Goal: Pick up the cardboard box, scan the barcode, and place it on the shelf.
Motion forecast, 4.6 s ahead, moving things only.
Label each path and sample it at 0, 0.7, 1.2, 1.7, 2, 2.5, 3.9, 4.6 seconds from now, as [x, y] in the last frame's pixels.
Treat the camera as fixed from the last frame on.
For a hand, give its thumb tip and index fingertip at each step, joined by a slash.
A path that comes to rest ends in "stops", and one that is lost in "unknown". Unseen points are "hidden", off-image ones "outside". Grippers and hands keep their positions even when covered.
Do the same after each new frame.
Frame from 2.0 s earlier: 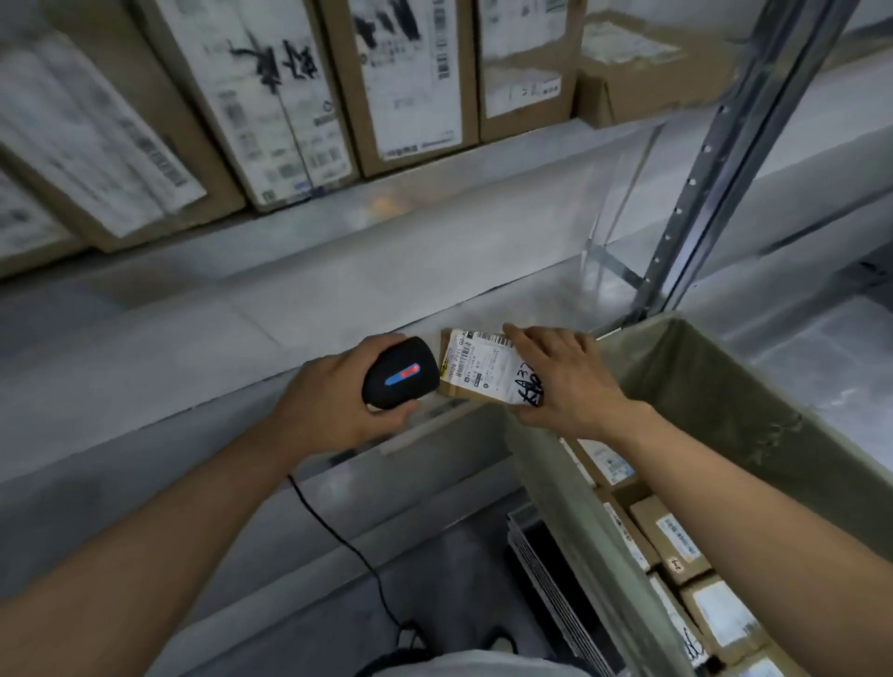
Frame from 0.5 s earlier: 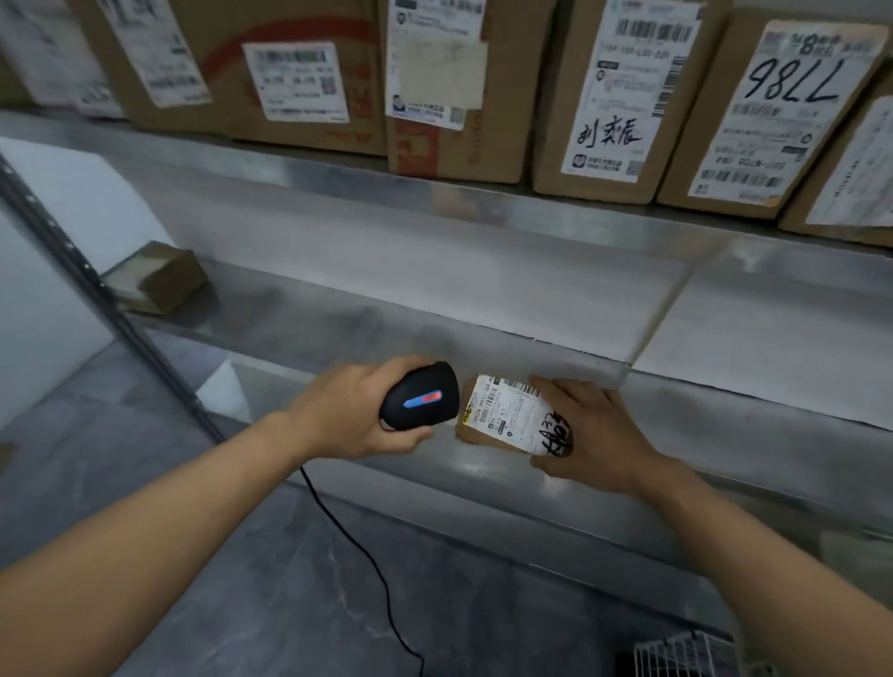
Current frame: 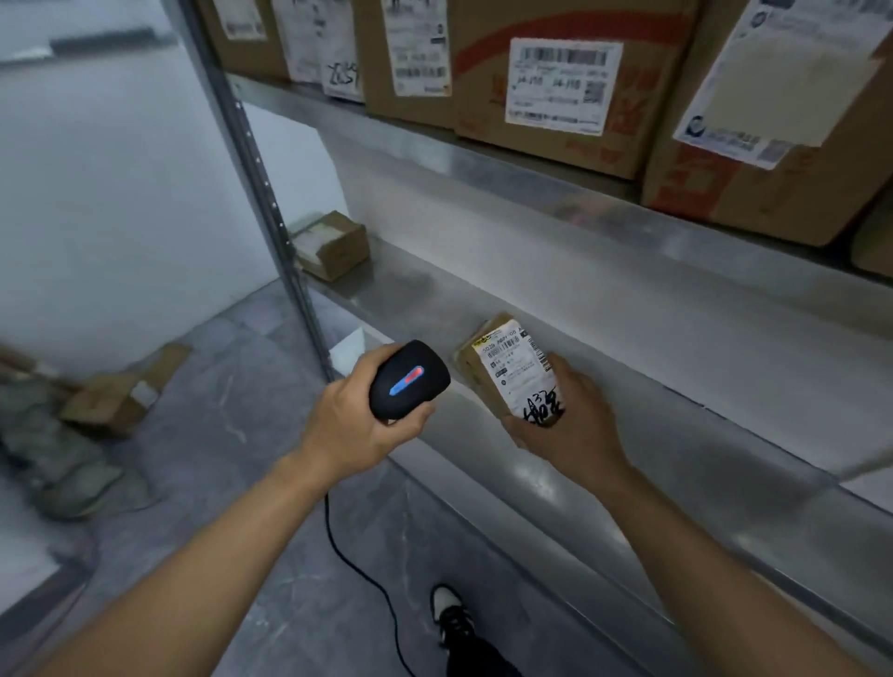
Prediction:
black handheld barcode scanner: [409, 380] [321, 271] [272, 251] [258, 238] [263, 240] [274, 248] outside outside
small cardboard box with scribbled white label: [509, 370] [401, 258] [365, 239] [358, 241] [354, 243] [347, 245] hidden hidden
left hand: [431, 408]/[406, 348] [341, 280]/[311, 253] [284, 262]/[268, 234] [268, 251]/[256, 222] [270, 249]/[265, 227] [281, 261]/[279, 236] outside outside
right hand: [502, 422]/[536, 359] [384, 281]/[420, 253] [337, 255]/[384, 247] [333, 243]/[378, 258] [329, 242]/[374, 260] [332, 247]/[373, 262] outside outside

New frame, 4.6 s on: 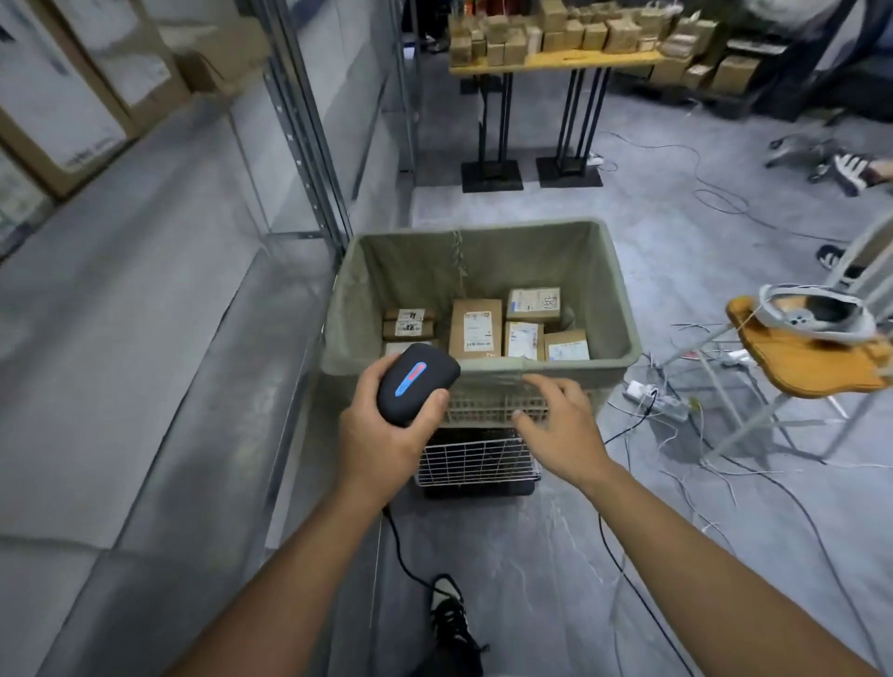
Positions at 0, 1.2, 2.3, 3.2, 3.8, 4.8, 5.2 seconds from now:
black handheld barcode scanner: [416, 382] [483, 245] [474, 241] [388, 257] [359, 280] [196, 615] outside
cardboard box with blue-tabbed, hand-numbered label: [533, 304] [533, 304] [522, 280] [440, 250] [413, 256] [278, 443] outside
left hand: [444, 399]/[410, 361] [497, 249]/[478, 236] [487, 248]/[471, 233] [410, 271]/[377, 236] [384, 297]/[348, 253] [255, 587]/[141, 614] outside
right hand: [518, 413]/[525, 376] [530, 296]/[539, 276] [529, 299]/[524, 261] [466, 279]/[432, 222] [440, 282]/[393, 228] [336, 450]/[227, 416] outside

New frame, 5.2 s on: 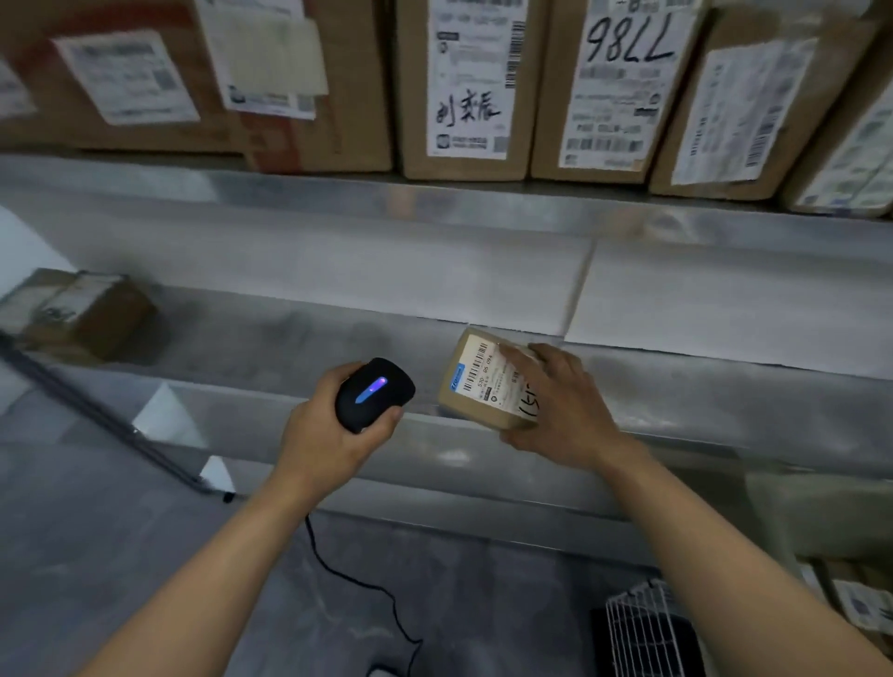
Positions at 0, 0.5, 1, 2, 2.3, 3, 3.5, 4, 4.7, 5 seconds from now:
black handheld barcode scanner: [373, 394] [173, 419] [56, 412] outside outside outside [71, 302] [253, 356] [547, 567] [703, 623]
cardboard box with blue-tabbed, hand-numbered label: [491, 380] [315, 377] [198, 370] [163, 313] [152, 316] [150, 312] [149, 311] [149, 311] hidden hidden
left hand: [396, 414]/[368, 370] [203, 427]/[162, 396] [88, 413]/[39, 396] outside outside [7, 318]/outside [72, 311]/[87, 286] [249, 377]/[266, 345] [537, 603]/[567, 555] [701, 665]/[726, 611]
right hand: [501, 435]/[510, 341] [315, 424]/[319, 337] [189, 402]/[198, 326] [107, 321]/[168, 285] [79, 319]/[146, 302] [76, 306]/[140, 304] [153, 317]/[207, 314] [320, 401]/[370, 415] outside outside

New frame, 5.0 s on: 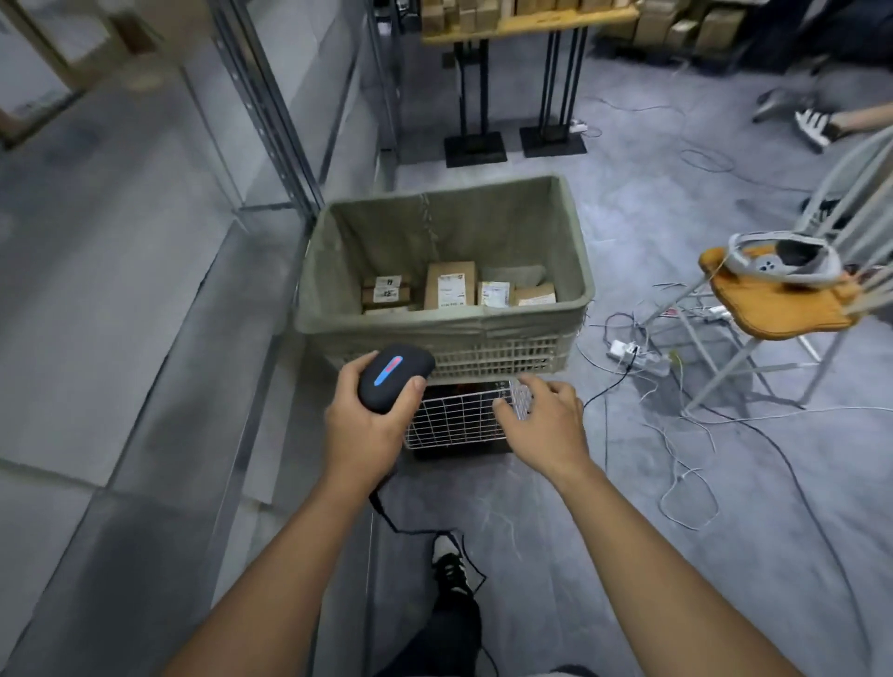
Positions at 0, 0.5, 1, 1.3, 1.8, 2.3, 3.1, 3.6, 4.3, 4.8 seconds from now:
black handheld barcode scanner: [393, 375] [395, 253] [461, 243] [466, 242] [462, 248] [459, 218] [343, 200] [217, 240] [165, 307] [174, 358]
brown cardboard box with white and blue label: [533, 296] [533, 296] [533, 296] [533, 296] [537, 296] [529, 255] [387, 167] [253, 189] [165, 254] [153, 307]
left hand: [419, 381]/[385, 359] [412, 250]/[389, 243] [476, 249]/[456, 236] [479, 244]/[461, 236] [475, 249]/[456, 243] [474, 214]/[453, 218] [364, 205]/[335, 187] [247, 244]/[194, 225] [204, 302]/[131, 299] [216, 349]/[132, 348]
right hand: [501, 399]/[520, 374] [486, 278]/[504, 262] [508, 285]/[533, 278] [509, 299]/[535, 292] [512, 316]/[538, 299] [512, 276]/[534, 257] [377, 210]/[396, 166] [281, 246]/[268, 188] [224, 312]/[182, 254] [224, 361]/[165, 314]

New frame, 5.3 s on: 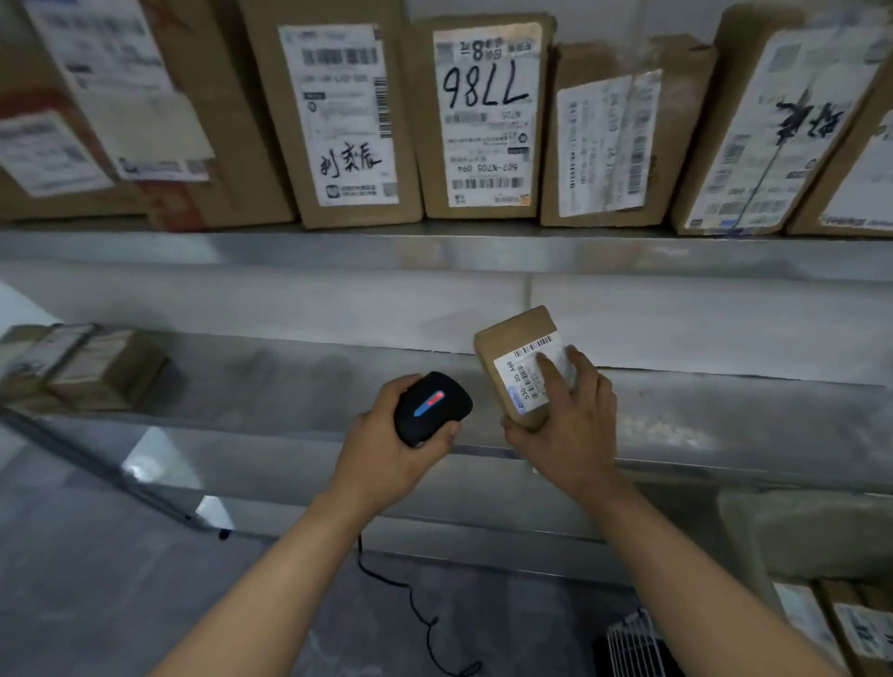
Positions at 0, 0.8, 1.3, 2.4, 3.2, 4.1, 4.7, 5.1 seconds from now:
black handheld barcode scanner: [431, 408] [30, 482] outside [6, 383] [236, 389] [636, 637] outside outside
brown cardboard box with white and blue label: [526, 364] [136, 383] [87, 370] [67, 351] [85, 357] hidden hidden hidden
left hand: [454, 431]/[424, 380] [63, 484]/[15, 464] outside [18, 386]/[5, 370] [231, 409]/[249, 375] outside/[661, 626] outside outside
right hand: [503, 423]/[545, 360] [175, 432]/[205, 362] [119, 420]/[154, 366] [107, 376]/[157, 355] [321, 448]/[366, 445] outside outside outside

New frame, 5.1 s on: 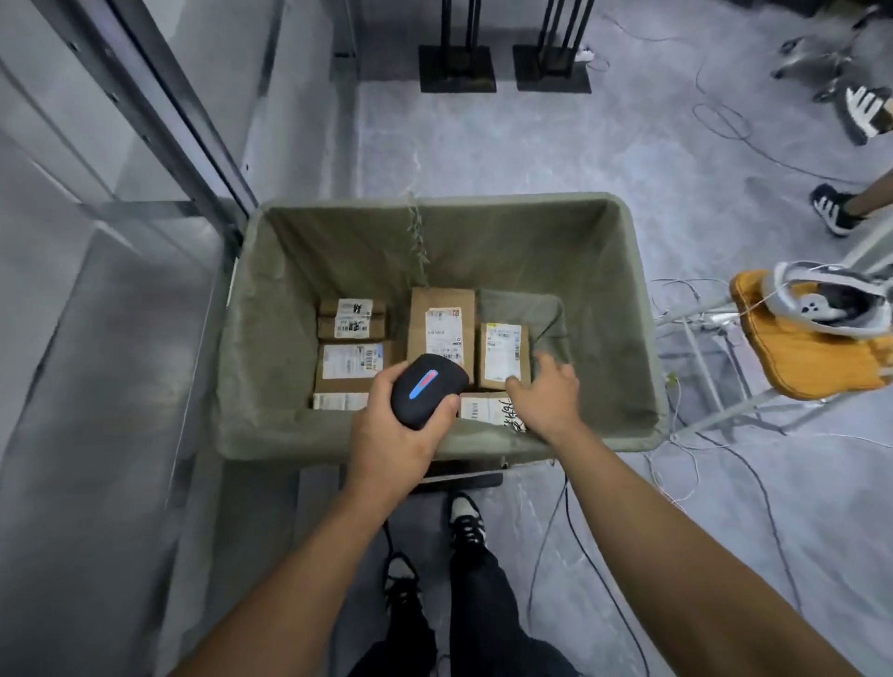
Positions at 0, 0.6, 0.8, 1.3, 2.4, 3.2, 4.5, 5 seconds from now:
black handheld barcode scanner: [427, 389] [454, 338] [450, 344] [442, 329] [191, 543] outside hidden hidden
cardboard box with yellow-cornered white label: [504, 355] [504, 355] [505, 349] [512, 316] [324, 402] [276, 518] outside hidden
left hand: [454, 401]/[421, 369] [477, 347]/[447, 326] [469, 356]/[446, 330] [470, 337]/[437, 317] [251, 569]/[165, 491] outside/[166, 675] unknown
right hand: [513, 379]/[536, 359] [479, 366]/[518, 353] [478, 370]/[515, 357] [490, 343]/[527, 318] [381, 455]/[311, 370] [360, 517]/[217, 504] outside unknown

